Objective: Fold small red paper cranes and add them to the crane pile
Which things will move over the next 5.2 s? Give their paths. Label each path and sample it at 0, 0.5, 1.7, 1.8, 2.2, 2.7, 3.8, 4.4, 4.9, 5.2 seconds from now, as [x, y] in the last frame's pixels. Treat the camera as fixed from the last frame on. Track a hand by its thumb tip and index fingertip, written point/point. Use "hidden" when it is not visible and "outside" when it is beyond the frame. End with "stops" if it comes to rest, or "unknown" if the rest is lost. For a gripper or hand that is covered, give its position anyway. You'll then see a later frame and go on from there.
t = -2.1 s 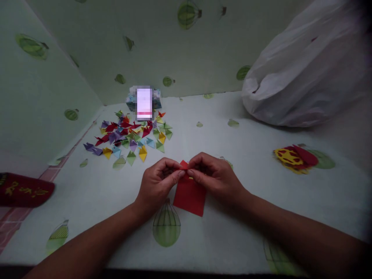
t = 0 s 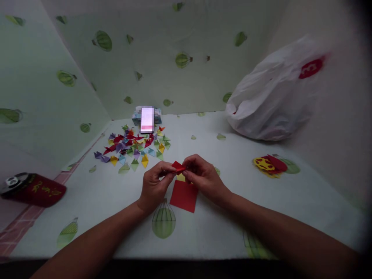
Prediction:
right hand: [183, 172]/[185, 168] [182, 172]/[186, 174] [182, 170]/[186, 174] [182, 170]/[186, 175] [181, 172]/[184, 175] [181, 174]/[184, 175] [180, 171]/[182, 174] [179, 176]/[180, 168] [182, 174]/[183, 173] [182, 174]/[184, 175]

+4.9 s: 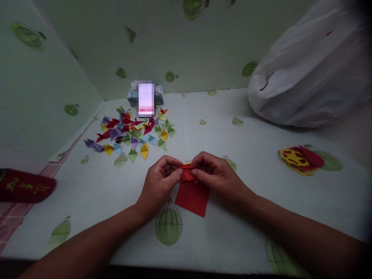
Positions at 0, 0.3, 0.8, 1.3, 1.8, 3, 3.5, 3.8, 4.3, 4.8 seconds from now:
left hand: [185, 169]/[182, 167] [185, 170]/[182, 164] [186, 172]/[184, 172] [185, 172]/[182, 166] [183, 170]/[182, 167] [185, 168]/[180, 165] [185, 168]/[179, 166] [186, 169]/[180, 165] [190, 171]/[186, 173] [185, 166]/[189, 171]
right hand: [192, 172]/[193, 171] [191, 173]/[193, 173] [193, 173]/[192, 174] [194, 174]/[192, 177] [195, 175]/[190, 180] [190, 173]/[190, 169] [189, 172]/[190, 166] [187, 173]/[194, 180] [189, 172]/[195, 180] [188, 170]/[195, 177]

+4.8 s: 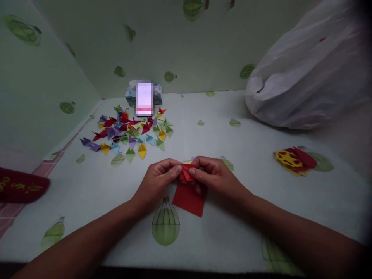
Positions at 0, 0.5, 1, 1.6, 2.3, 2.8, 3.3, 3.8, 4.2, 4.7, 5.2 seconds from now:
left hand: [183, 166]/[187, 171] [185, 168]/[187, 172] [184, 168]/[188, 169] [186, 169]/[186, 173] [187, 170]/[183, 175] [187, 171]/[180, 175] [188, 172]/[188, 175] [188, 172]/[185, 177] [189, 172]/[182, 177] [187, 172]/[179, 176] [187, 169]/[182, 175]

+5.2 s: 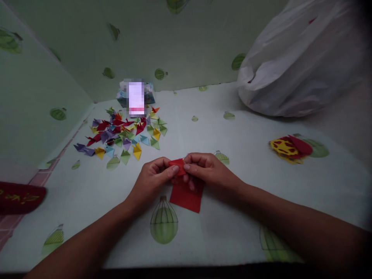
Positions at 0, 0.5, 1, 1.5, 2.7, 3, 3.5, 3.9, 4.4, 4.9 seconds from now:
small folded red origami paper: [178, 167] [178, 166] [179, 167] [178, 167] [178, 172] [178, 175] [180, 172] [179, 172] [179, 170] [181, 168]
left hand: [180, 166]/[177, 173] [181, 166]/[175, 175] [181, 168]/[179, 169] [181, 167]/[179, 171] [180, 168]/[178, 171] [180, 169]/[178, 170] [175, 162]/[176, 160] [179, 165]/[176, 174] [178, 167]/[179, 166] [179, 166]/[182, 171]

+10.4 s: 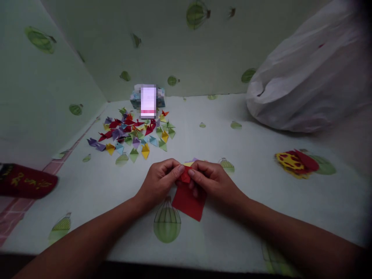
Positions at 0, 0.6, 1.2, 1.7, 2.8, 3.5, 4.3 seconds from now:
left hand: [185, 167]/[182, 178] [185, 164]/[180, 180] [187, 170]/[184, 170] [188, 170]/[184, 167] [183, 171]/[183, 163] [180, 171]/[179, 162] [183, 171]/[187, 168]
right hand: [187, 171]/[193, 184] [188, 176]/[184, 169] [190, 171]/[192, 173] [192, 171]/[193, 171] [195, 175]/[187, 177] [192, 171]/[193, 178] [193, 173]/[194, 180]

